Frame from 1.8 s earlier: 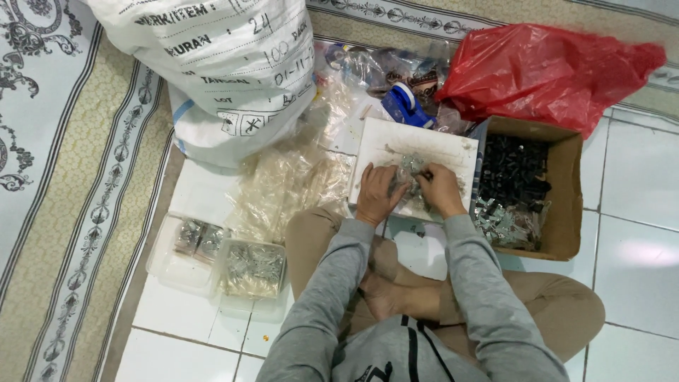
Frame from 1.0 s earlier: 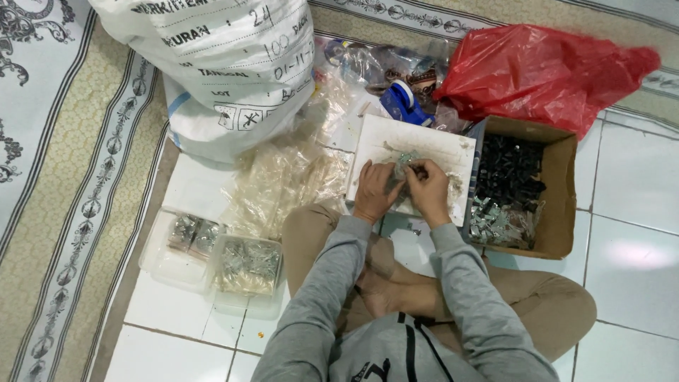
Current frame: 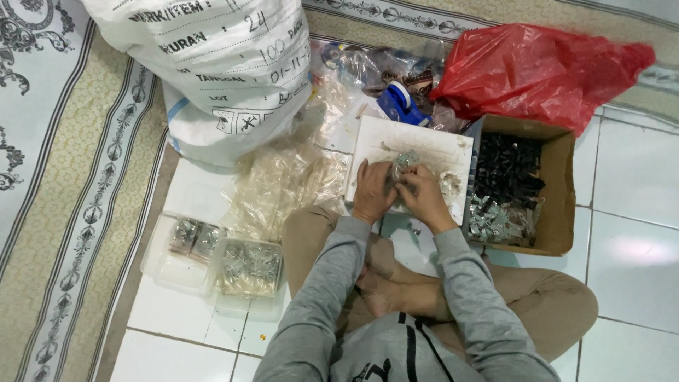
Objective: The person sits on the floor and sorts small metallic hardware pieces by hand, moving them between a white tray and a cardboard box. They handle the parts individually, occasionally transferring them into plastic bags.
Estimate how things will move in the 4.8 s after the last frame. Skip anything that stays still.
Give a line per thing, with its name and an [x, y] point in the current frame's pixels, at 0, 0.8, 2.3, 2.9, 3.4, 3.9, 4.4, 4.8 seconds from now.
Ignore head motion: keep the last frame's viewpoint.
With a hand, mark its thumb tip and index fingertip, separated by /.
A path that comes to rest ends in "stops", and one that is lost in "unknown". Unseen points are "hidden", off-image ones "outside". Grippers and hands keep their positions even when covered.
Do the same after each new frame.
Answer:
right hand: [398, 183]/[397, 179] [410, 174]/[409, 165] [424, 161]/[425, 150] [403, 173]/[405, 155] [413, 199]/[436, 178] [409, 181]/[417, 171] [407, 182]/[416, 170] [419, 188]/[421, 182]

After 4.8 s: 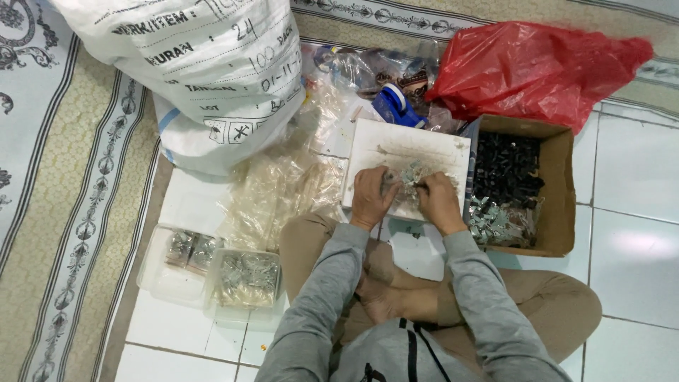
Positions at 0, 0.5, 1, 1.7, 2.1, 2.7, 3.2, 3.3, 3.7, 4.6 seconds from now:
right hand: [417, 191]/[419, 185] [406, 181]/[405, 175] [398, 187]/[418, 157] [414, 175]/[416, 166] [403, 166]/[399, 164] [404, 179]/[414, 165] [412, 176]/[414, 174] [415, 177]/[418, 174] [399, 185]/[405, 186] [422, 177]/[424, 164]

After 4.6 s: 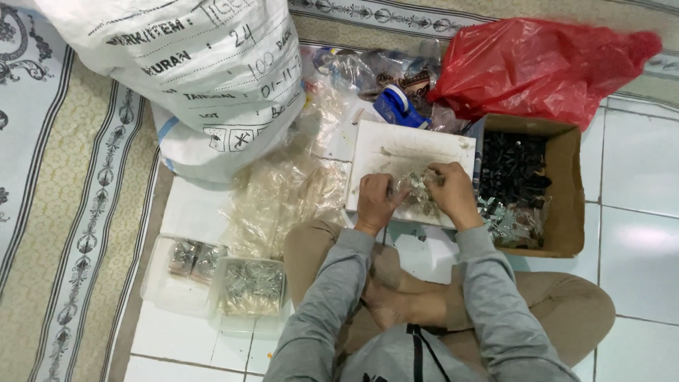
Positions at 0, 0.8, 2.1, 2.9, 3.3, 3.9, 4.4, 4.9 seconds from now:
bunch of small silver metal plates: [405, 187] [401, 185] [392, 186] [409, 187] [419, 185] [436, 200] [433, 200] [410, 195]
left hand: [410, 187]/[393, 183] [407, 183]/[391, 178] [393, 182]/[391, 186] [410, 182]/[403, 178] [414, 179]/[410, 181] [429, 204]/[430, 192] [427, 193]/[430, 186] [393, 195]/[392, 190]
right hand: [429, 180]/[431, 167] [424, 174]/[422, 169] [394, 189]/[391, 183] [419, 180]/[418, 179] [436, 188]/[436, 186] [454, 204]/[449, 184] [446, 195]/[452, 175] [419, 196]/[424, 189]

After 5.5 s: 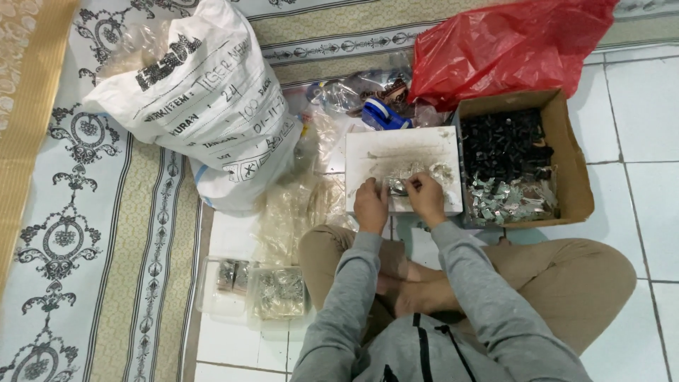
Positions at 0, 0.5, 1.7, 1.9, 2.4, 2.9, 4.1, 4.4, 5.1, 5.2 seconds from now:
bunch of small silver metal plates: [396, 187] [396, 186] [402, 183] [406, 182] [407, 188] [302, 225] [232, 281] stops
left hand: [383, 187]/[375, 182] [381, 184]/[381, 184] [393, 185]/[393, 185] [393, 187]/[393, 186] [387, 189]/[389, 188] [266, 243]/[271, 240] [233, 286]/[220, 290] [342, 238]/[335, 231] [490, 193]/[492, 190] [491, 190]/[492, 185]
right hand: [405, 182]/[407, 182] [407, 178]/[407, 180] [405, 195]/[401, 178] [412, 186]/[421, 169] [415, 181]/[421, 175] [295, 220]/[297, 219] [273, 273]/[270, 268] [376, 235]/[372, 230] [500, 221]/[499, 218] [492, 219]/[491, 215]

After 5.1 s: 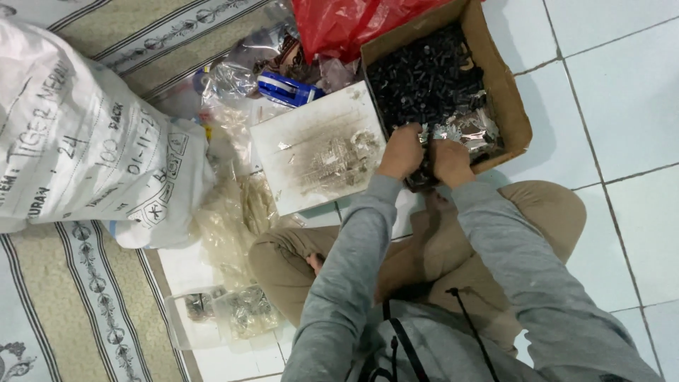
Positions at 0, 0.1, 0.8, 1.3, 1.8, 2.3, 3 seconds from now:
handful of shiny metal pieces: [424, 135] [422, 131] [417, 137] [415, 133] [414, 129] [411, 126] [390, 114]
left hand: [418, 138]/[420, 132] [417, 134]/[418, 127] [410, 136]/[412, 129] [415, 136]/[409, 125] [412, 133]/[414, 142] [411, 130]/[412, 123] [384, 98]/[385, 108]
right hand: [439, 160]/[437, 156] [430, 161]/[429, 156] [414, 135]/[417, 131] [420, 124]/[421, 127] [420, 128]/[419, 121] [419, 121]/[418, 118] [420, 119]/[422, 110]

